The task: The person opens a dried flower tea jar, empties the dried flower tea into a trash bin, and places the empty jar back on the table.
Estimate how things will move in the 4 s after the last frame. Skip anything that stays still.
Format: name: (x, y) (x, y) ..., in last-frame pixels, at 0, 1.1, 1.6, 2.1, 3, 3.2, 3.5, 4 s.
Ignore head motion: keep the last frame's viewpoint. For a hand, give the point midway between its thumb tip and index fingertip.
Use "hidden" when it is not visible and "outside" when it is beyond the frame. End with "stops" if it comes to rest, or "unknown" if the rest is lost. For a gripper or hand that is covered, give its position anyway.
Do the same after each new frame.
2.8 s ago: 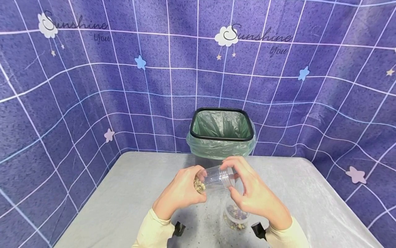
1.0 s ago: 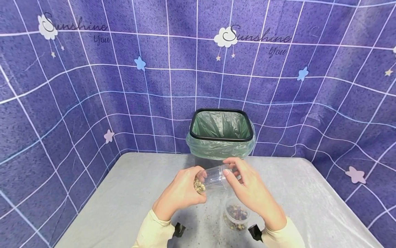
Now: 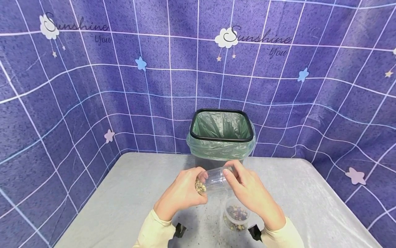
tall clear plastic tea jar: hidden (211, 179) (211, 178) (211, 179) (209, 181) (208, 180) (205, 180) (196, 177)
clear round jar lid: (229, 176) (230, 174) (232, 172) (238, 170) (242, 167) (242, 166) (244, 166) (240, 168)
right hand: (219, 170) (219, 169) (222, 168) (229, 165) (233, 163) (234, 162) (235, 162) (231, 163)

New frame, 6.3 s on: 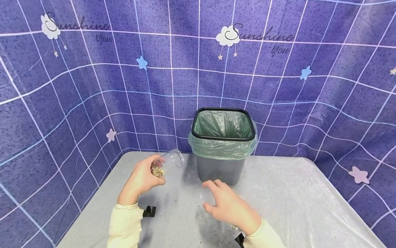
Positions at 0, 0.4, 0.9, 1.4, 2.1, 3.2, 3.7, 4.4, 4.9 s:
clear round jar lid: (209, 196) (207, 202) (205, 207) (203, 212) (203, 216) (204, 219) stops
right hand: (200, 195) (196, 200) (195, 205) (193, 212) (195, 218) (196, 222) (196, 222) (194, 221) (193, 212)

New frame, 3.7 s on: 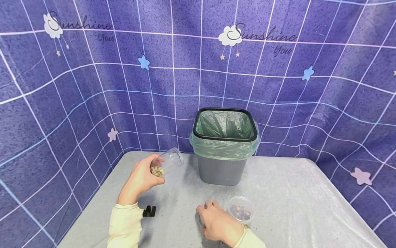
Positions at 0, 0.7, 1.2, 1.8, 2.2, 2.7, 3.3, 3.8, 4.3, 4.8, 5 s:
right hand: (197, 222) (195, 222) (195, 212) (204, 191) (213, 181) (223, 168) (228, 154) (234, 138) (233, 140) stops

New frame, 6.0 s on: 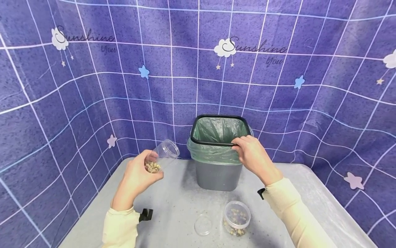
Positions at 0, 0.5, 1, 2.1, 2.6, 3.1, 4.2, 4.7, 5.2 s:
tall clear plastic tea jar: (161, 156) (169, 141) (180, 128) (194, 115) (199, 116) (204, 114) (205, 118) stops
left hand: (156, 165) (162, 150) (170, 137) (183, 122) (187, 122) (191, 119) stops

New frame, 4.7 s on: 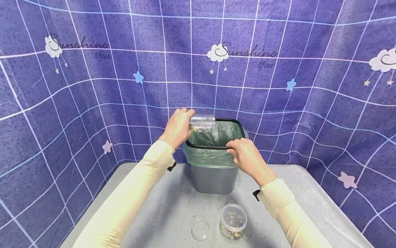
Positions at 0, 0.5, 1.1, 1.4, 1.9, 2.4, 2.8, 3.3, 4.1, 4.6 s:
left hand: (185, 121) (185, 123) (184, 123) (185, 122) (185, 122) (186, 122) (186, 121) (188, 120) (192, 120) (194, 118)

